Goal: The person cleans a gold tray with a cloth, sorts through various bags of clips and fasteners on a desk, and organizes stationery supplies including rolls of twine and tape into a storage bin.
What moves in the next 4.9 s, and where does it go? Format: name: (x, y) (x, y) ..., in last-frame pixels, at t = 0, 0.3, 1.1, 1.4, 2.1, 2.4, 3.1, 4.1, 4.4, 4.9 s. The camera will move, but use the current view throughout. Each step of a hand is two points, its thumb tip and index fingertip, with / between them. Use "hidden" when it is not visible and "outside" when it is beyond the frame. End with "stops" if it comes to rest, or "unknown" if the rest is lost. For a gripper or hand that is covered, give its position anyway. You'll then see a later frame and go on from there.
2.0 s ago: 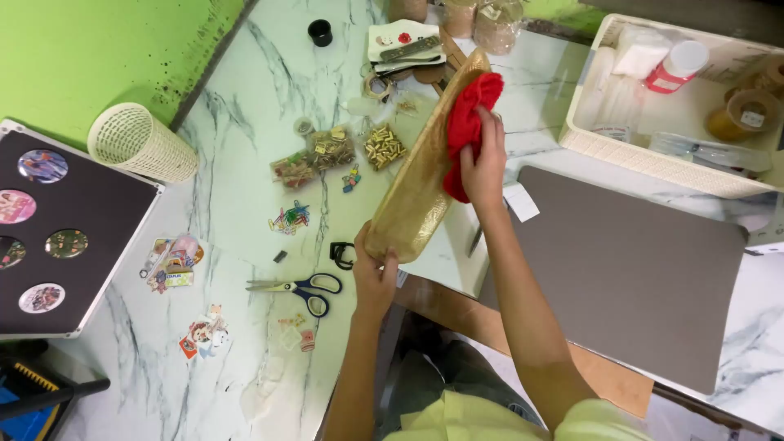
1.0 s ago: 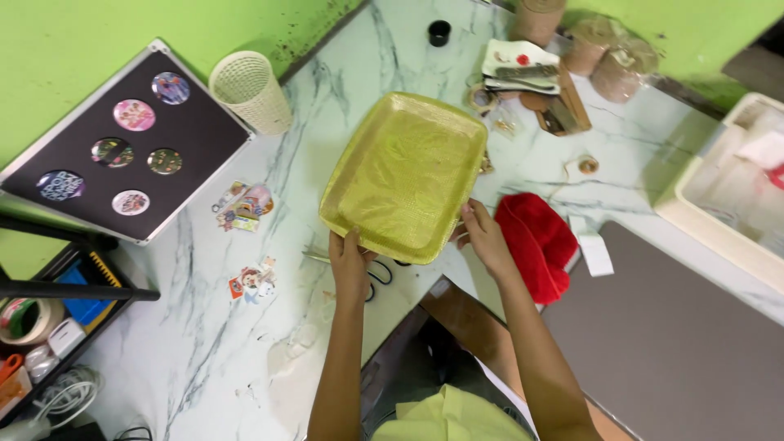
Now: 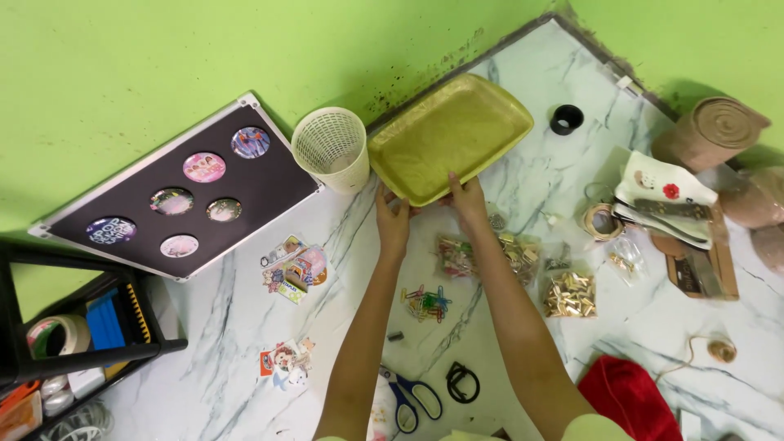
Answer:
gold tray: (450, 138) (433, 128) (449, 123) stops
bag of colored clothespins: (457, 256) (457, 256) (469, 239) (464, 245) (451, 181) (414, 141) (401, 135) (389, 133) stops
bag of wooden clothespins: (517, 257) (517, 257) (517, 257) (517, 257) (517, 257) (517, 257) (517, 257) (513, 237) (507, 246) (498, 244)
left hand: (406, 197)/(383, 181) (394, 195)/(374, 179) (464, 253)/(440, 211) (459, 265)/(452, 225) (432, 194)/(407, 171) (409, 170)/(400, 143) (405, 156)/(396, 137) (501, 256)/(481, 228) (494, 269)/(483, 232) (484, 265)/(478, 226)
right hand: (451, 170)/(450, 172) (437, 179)/(436, 176) (468, 262)/(465, 225) (472, 257)/(465, 232) (446, 194)/(460, 175) (410, 147)/(423, 148) (422, 149)/(425, 127) (511, 269)/(525, 222) (501, 263)/(511, 235) (499, 271)/(503, 229)

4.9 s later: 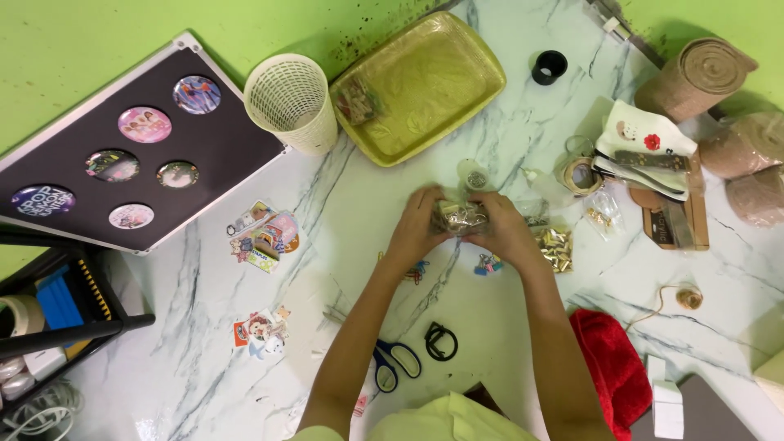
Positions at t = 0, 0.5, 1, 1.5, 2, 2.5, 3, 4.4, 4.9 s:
bag of wooden clothespins: (459, 217) (405, 152) (381, 122) (381, 112) stops
bag of gold clips: (552, 249) (552, 249) (552, 249) (552, 249) (552, 249) (519, 228) (505, 218) (385, 71) (379, 67)
small clear jar of pins: (473, 176) (473, 176) (473, 176) (436, 160) (471, 181) hidden hidden hidden (474, 184)
left hand: (451, 235)/(443, 194) (392, 156)/(378, 128) (383, 139)/(362, 99) (423, 169)/(429, 144) (471, 189)/(473, 167) (493, 185)/(490, 168) (494, 242)/(476, 176) (382, 83)/(368, 59) (440, 131)/(437, 100)
right hand: (466, 241)/(471, 197) (410, 157)/(429, 144) (386, 125)/(399, 119) (440, 178)/(450, 142) (479, 187)/(483, 177) (511, 239)/(547, 212) (504, 216)/(519, 210) (385, 64)/(396, 42) (430, 113)/(428, 87)

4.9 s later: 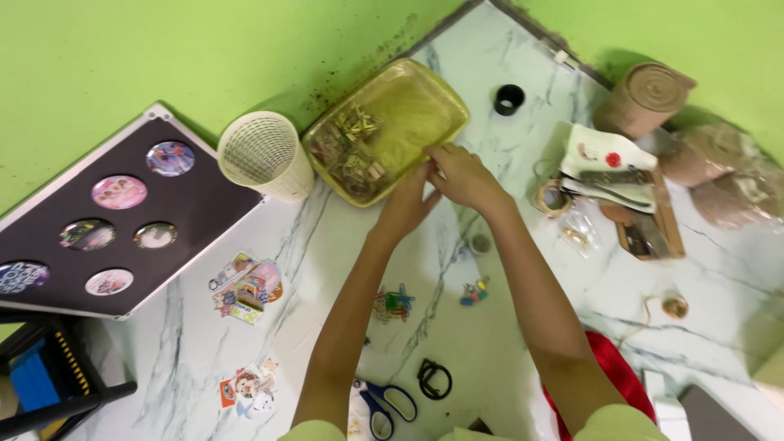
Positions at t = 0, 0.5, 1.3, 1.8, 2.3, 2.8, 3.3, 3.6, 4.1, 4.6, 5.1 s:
small clear jar of pins: (480, 243) (486, 227) (404, 89) (420, 90) (420, 90) (420, 90) (420, 90) (420, 90) (420, 90) hidden hidden
small bag of silver fasteners: (526, 253) (526, 253) (526, 253) (526, 253) (540, 234) (538, 230) hidden hidden hidden (607, 264) (607, 264)
small clear bag of gold fasteners: (578, 235) (578, 235) (578, 235) (578, 235) (590, 231) (566, 246) (550, 237) (542, 236) (535, 256) (494, 298) (490, 320)
left hand: (442, 193)/(436, 164) (483, 245)/(486, 214) (404, 111)/(404, 87) (496, 202)/(500, 183) (528, 251)/(533, 222) (531, 243)/(533, 223) (530, 241)/(531, 223) (527, 243)/(520, 226) (506, 248)/(507, 236) (450, 279)/(451, 268) (464, 318)/(451, 295)
right hand: (431, 176)/(426, 151) (488, 251)/(492, 210) (415, 133)/(413, 101) (501, 210)/(499, 189) (579, 243)/(601, 228) (572, 250)/(573, 238) (551, 238)/(552, 227) (545, 240)/(550, 226) (550, 247)/(536, 233) (509, 287)/(503, 287) (508, 292)/(508, 293)

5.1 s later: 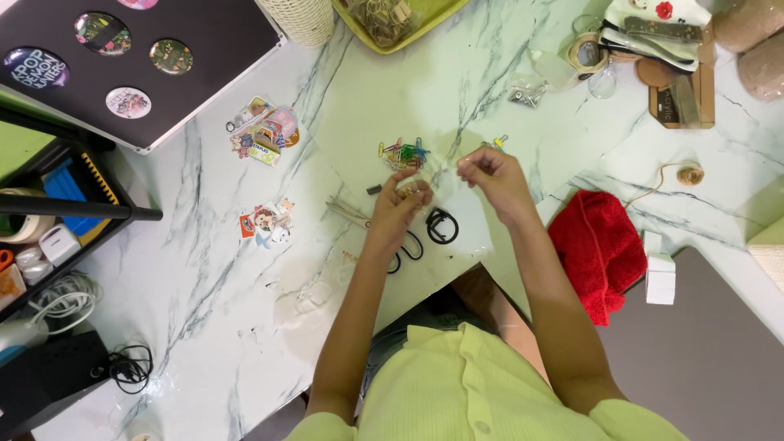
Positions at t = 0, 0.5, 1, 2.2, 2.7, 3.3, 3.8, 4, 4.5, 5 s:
small clear bag of gold fasteners: (431, 180) (448, 189) (465, 194) (461, 184) (466, 183) (476, 190) (483, 185) (478, 186) (478, 180) (476, 176)
left hand: (419, 191)/(413, 172) (427, 186)/(423, 175) (444, 195)/(448, 188) (449, 189)/(448, 172) (451, 182)/(450, 174) (453, 184)/(455, 176) (458, 184)/(463, 176) (460, 189)/(461, 178) (461, 185)/(464, 173) (462, 183)/(460, 164)
right hand: (462, 165)/(462, 167) (487, 164)/(487, 171) (499, 160)/(492, 165) (465, 192)/(464, 177) (476, 186)/(475, 176) (489, 193)/(481, 183) (481, 192)/(480, 182) (493, 198)/(478, 185) (488, 187)/(484, 177) (483, 189)/(481, 176)

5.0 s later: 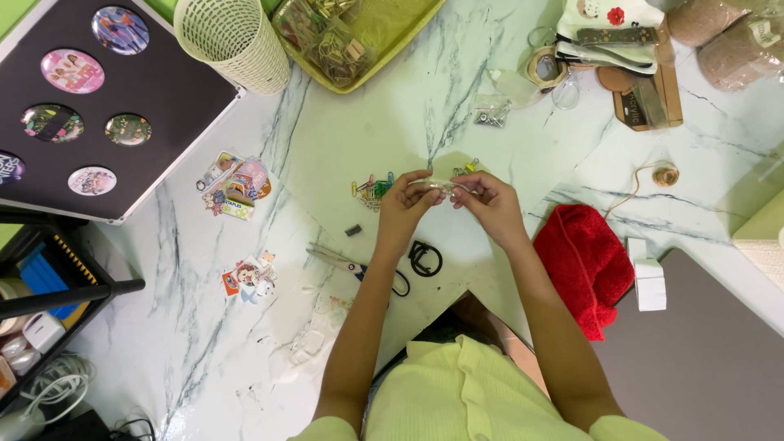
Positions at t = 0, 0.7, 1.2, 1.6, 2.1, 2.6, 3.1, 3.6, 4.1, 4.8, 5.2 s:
small bag of silver fasteners: (490, 114) (490, 114) (496, 109) (441, 44) outside outside (374, 4) (370, 30) stops
small clear bag of gold fasteners: (440, 186) (458, 164) (460, 126) (395, 40) hidden hidden hidden hidden hidden hidden hidden
pile of colored paper clips: (372, 190) (372, 190) (372, 190) (372, 190) (372, 190) (372, 190) (372, 190) (388, 178) (381, 186) (374, 198) (374, 198)
left hand: (435, 191)/(431, 173) (456, 171)/(455, 160) (458, 123)/(457, 114) (401, 39)/(389, 22) (366, 16)/(359, 4) (361, 13)/(366, 10) (376, 25)/(373, 14) (394, 199)/(390, 160) (381, 213)/(371, 173) (372, 233)/(369, 211) (317, 284)/(308, 265)
right hand: (457, 194)/(453, 181) (470, 173)/(472, 164) (491, 130)/(497, 113) (432, 74)/(441, 59) (381, 12)/outside (395, 20)/outside (393, 32)/outside (407, 190)/(397, 155) (403, 207)/(392, 175) (428, 237)/(416, 226) (366, 281)/(358, 263)

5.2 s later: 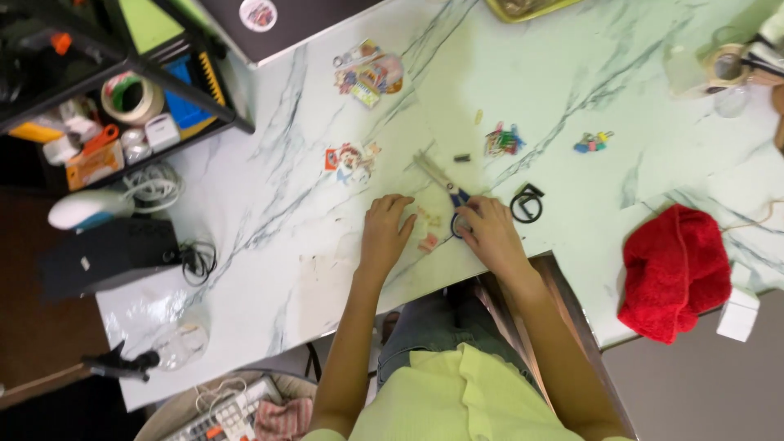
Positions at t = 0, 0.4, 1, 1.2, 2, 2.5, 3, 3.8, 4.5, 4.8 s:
small pale sticker: hidden (417, 229) (431, 219) (432, 219) (436, 215) hidden hidden hidden hidden hidden
roll of masking tape: (728, 66) (728, 66) (728, 66) (728, 66) (728, 66) (728, 66) (728, 66) (669, 105) (709, 125) (710, 133)
left hand: (413, 219)/(411, 200) (420, 248)/(408, 215) (431, 233)/(425, 210) (430, 228)/(426, 216) (431, 225)/(433, 207) (458, 226)/(463, 209) (615, 188)/(624, 180) (657, 124)/(658, 108) (690, 138)/(710, 124) (692, 139)/(702, 121)
right hand: (461, 231)/(459, 211) (469, 222)/(471, 205) (479, 222)/(482, 204) (481, 224)/(485, 209) (480, 231)/(482, 211) (477, 238)/(483, 215) (621, 219)/(637, 200) (665, 131)/(680, 122) (693, 153)/(715, 148) (697, 166)/(694, 167)

